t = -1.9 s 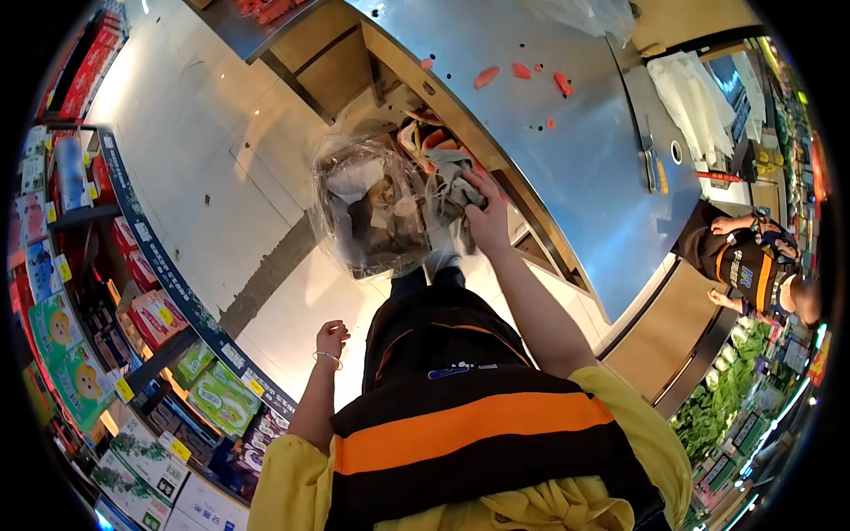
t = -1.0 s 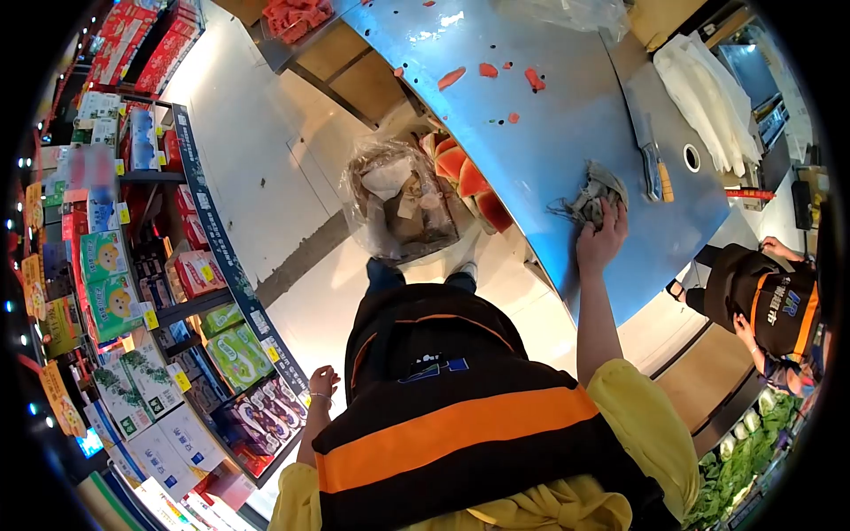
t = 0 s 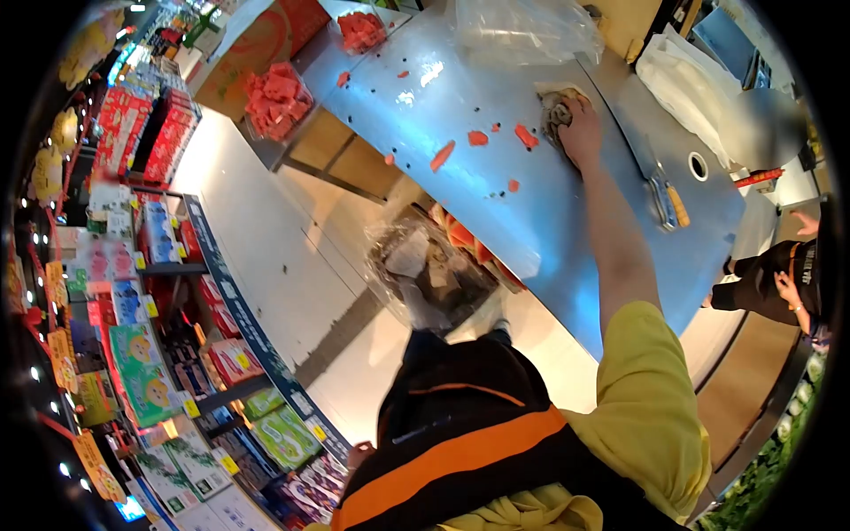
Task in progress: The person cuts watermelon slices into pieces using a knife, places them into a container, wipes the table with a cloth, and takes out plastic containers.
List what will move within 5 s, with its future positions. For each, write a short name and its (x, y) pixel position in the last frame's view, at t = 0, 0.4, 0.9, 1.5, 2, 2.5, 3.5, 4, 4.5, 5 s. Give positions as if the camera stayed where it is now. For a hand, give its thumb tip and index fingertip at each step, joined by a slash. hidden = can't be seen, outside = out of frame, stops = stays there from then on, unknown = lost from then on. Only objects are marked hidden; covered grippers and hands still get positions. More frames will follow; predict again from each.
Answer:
gray-brown cloth: (558, 113) (485, 164) (440, 228) (553, 160) (564, 133) (573, 152) (584, 124) (594, 69) (564, 45) (489, 64)
long metal-handled knife: (643, 159) (643, 159) (643, 159) (643, 159) (643, 159) (606, 169) (698, 190) stops
clear plastic bag: (525, 29) (525, 29) (525, 29) (525, 29) (508, 20) (427, 34) (319, 122) (327, 137) (331, 146) (330, 135)
clear plastic container: hidden hidden (520, 19) (520, 19) (497, 11) (390, 33) (282, 139) (294, 147) (298, 155) (298, 145)
left hand: (372, 444)/(372, 441) (348, 403)/(349, 401) (321, 312)/(322, 311) (453, 25)/(446, 45) (438, 37)/(437, 45) (343, 84)/(352, 84) (254, 223)/(263, 213) (259, 230)/(271, 227) (258, 224)/(277, 219) (261, 220)/(275, 211)
right hand: (567, 124)/(566, 101) (504, 183)/(486, 163) (457, 246)/(450, 213) (543, 177)/(553, 152) (567, 156)/(570, 127) (665, 199)/(665, 175) (595, 107)/(599, 92) (588, 57)/(599, 47) (557, 32)/(569, 22) (459, 56)/(450, 47)

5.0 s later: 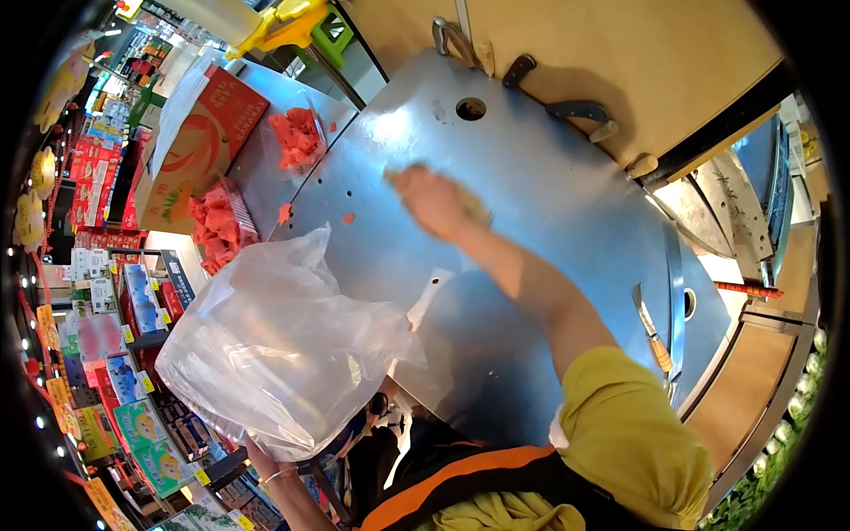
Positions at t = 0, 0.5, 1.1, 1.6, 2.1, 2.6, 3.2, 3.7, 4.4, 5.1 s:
gray-brown cloth: (452, 199) (479, 132) (430, 106) (389, 112) (370, 285) (407, 176) (362, 387) (522, 359) (382, 408) (532, 247)
clear plastic bag: (279, 348) (299, 337) (299, 352) (320, 381) (280, 391) (271, 421) (239, 438) (249, 409) (240, 432) (247, 425)
clear plastic container: (252, 378) (263, 369) (264, 382) (274, 404) (240, 425) (237, 457) (219, 466) (229, 431) (221, 453) (244, 442)
left hand: (244, 428)/(251, 411) (250, 413)/(261, 398) (251, 426)/(258, 408) (264, 440)/(273, 425) (257, 458)/(261, 442) (259, 489)/(262, 475) (242, 492)/(247, 479) (224, 445)/(230, 430) (233, 468)/(237, 455) (270, 475)/(272, 466)
right hand: (413, 201)/(401, 187) (462, 130)/(481, 100) (413, 103)/(411, 75) (380, 112)/(371, 88) (346, 291)/(326, 286) (408, 189)/(390, 168) (363, 418)/(353, 403) (509, 376)/(515, 360) (382, 430)/(367, 425) (525, 255)/(532, 230)

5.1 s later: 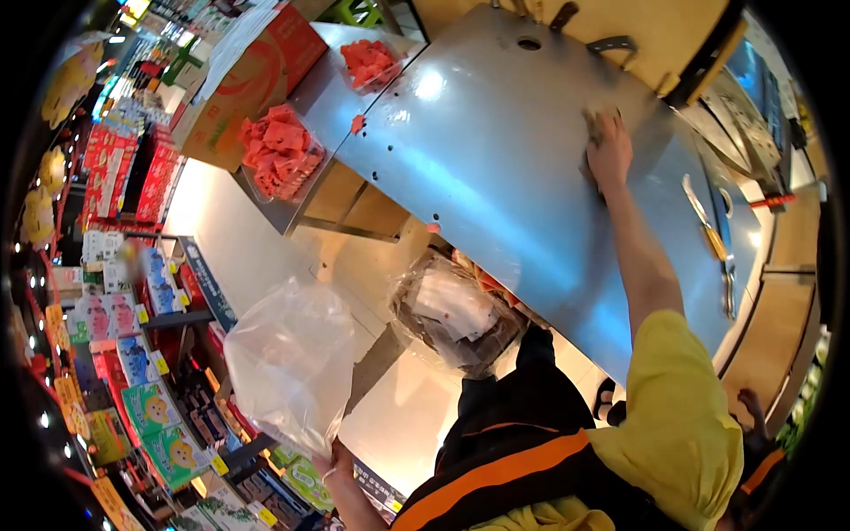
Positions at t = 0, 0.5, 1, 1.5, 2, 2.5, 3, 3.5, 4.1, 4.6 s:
gray-brown cloth: (599, 139) (412, 201) (545, 307) (509, 307) (572, 299) stops
clear plastic bag: (292, 365) (279, 402) (263, 327) (339, 285) (398, 303) (293, 443) (256, 399) (335, 350) (435, 295) (456, 292)
clear plastic container: (286, 388) (272, 428) (253, 356) (325, 313) (365, 311) (311, 342) (359, 323) (495, 349) (596, 439) (616, 425)
wooden drawer: hidden hidden hidden hidden hidden hidden hidden (391, 222) (460, 249) (458, 251)
left hand: (313, 438)/(316, 426) (311, 475)/(310, 465) (270, 401)/(271, 391) (300, 380)/(304, 366) (325, 380)/(329, 368) (279, 358)/(272, 345) (301, 328)/(289, 301) (326, 298)/(330, 287) (456, 226)/(456, 225) (450, 233)/(454, 229)
right hand: (598, 139)/(601, 115) (435, 214)/(412, 199) (563, 329)/(566, 293) (524, 338)/(526, 313) (614, 307)/(636, 279) (324, 437)/(274, 426) (376, 346)/(386, 320) (532, 421)/(536, 408) (557, 487)/(554, 478) (572, 479)/(574, 472)

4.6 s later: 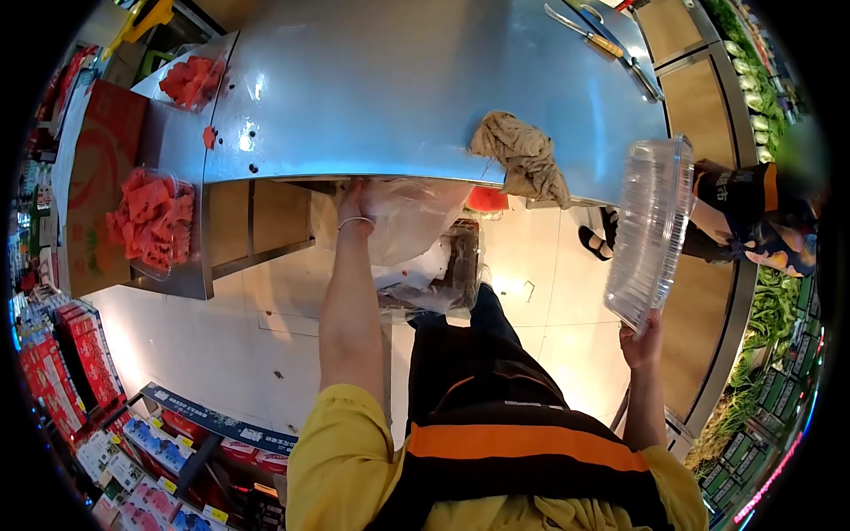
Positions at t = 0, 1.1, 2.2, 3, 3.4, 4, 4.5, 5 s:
gray-brown cloth: (519, 155) (519, 155) (519, 155) (519, 155) (519, 155) (554, 178) (573, 174) (568, 170)
clear plastic bag: (405, 223) (308, 315) (317, 312) (335, 373) stops
clear plastic container: (648, 228) (606, 211) (619, 92) stops
clear plastic container: hidden (371, 229) (371, 229) (407, 273) (390, 265) (386, 235) (432, 194) (473, 261)
wooden drawer: (379, 183) (359, 246) (345, 235) stops
left hand: (359, 179)/(359, 175) (297, 248)/(297, 248) (313, 243)/(317, 242) (429, 373)/(413, 355) (366, 329)/(358, 303) (397, 326)/(376, 295) (451, 319)/(426, 267) (459, 360)/(459, 325)
right hand: (644, 310)/(639, 304) (625, 296)/(620, 284) (641, 188)/(638, 188) (487, 297)/(491, 273) (495, 351)/(498, 338) (595, 197)/(589, 190) (608, 215)/(623, 194) (606, 207)/(613, 182)

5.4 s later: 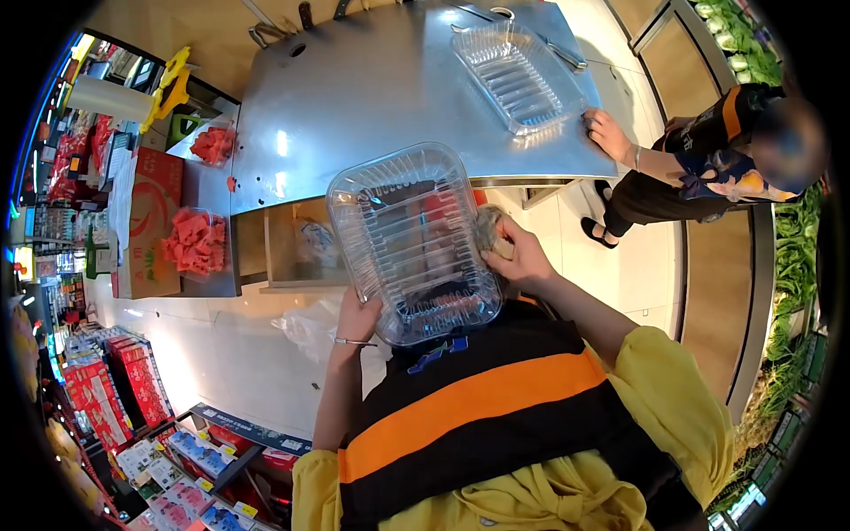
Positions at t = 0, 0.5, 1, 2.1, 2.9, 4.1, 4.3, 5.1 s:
gray-brown cloth: (493, 232) (499, 233) (423, 121) stops
clear plastic bag: (312, 328) (312, 328) (312, 328) (332, 259) (255, 304) stops
clear plastic container: (414, 243) (395, 249) (433, 227) (453, 170) (401, 215) (372, 203) (348, 199) (166, 258)
left hand: (375, 302)/(376, 275) (365, 303)/(365, 282) (390, 282)/(378, 261) (341, 181)/(321, 155) (379, 268)/(355, 225) (376, 270)/(364, 261) (358, 265)/(335, 259) (145, 328)/(147, 334)
right hand: (485, 255)/(489, 235) (495, 238)/(500, 222) (467, 242)/(474, 230) (505, 188)/(507, 170) (374, 290)/(371, 275) (379, 279)/(382, 262) (361, 283)/(364, 264) (354, 278)/(353, 268)

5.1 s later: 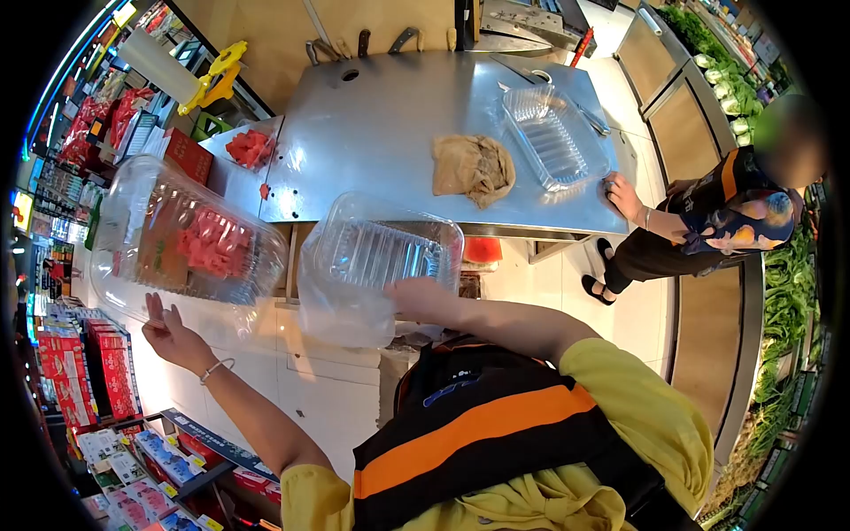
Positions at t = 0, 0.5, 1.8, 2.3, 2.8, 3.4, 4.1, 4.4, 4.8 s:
gray-brown cloth: (473, 169) (466, 158) (622, 263) (613, 265) (618, 284) (623, 302) (621, 301) (598, 321) (611, 281)
clear plastic container: (190, 246) (334, 282) (501, 305) (516, 310) (522, 315) (505, 316) (497, 344) (489, 345) (511, 307)
left hand: (163, 311)/(163, 317) (279, 293)/(274, 277) (528, 266)/(523, 255) (536, 271)/(537, 268) (540, 282)/(546, 279) (520, 281)/(512, 277) (547, 293)/(529, 286) (527, 305)/(508, 298) (545, 253)/(546, 234)
right hand: (397, 301)/(396, 292) (473, 184)/(472, 166) (593, 280)/(583, 268) (564, 284)/(569, 277) (578, 303)/(589, 297) (587, 310)/(587, 300) (578, 305)/(582, 297) (564, 317)/(560, 320) (571, 270)/(569, 271)

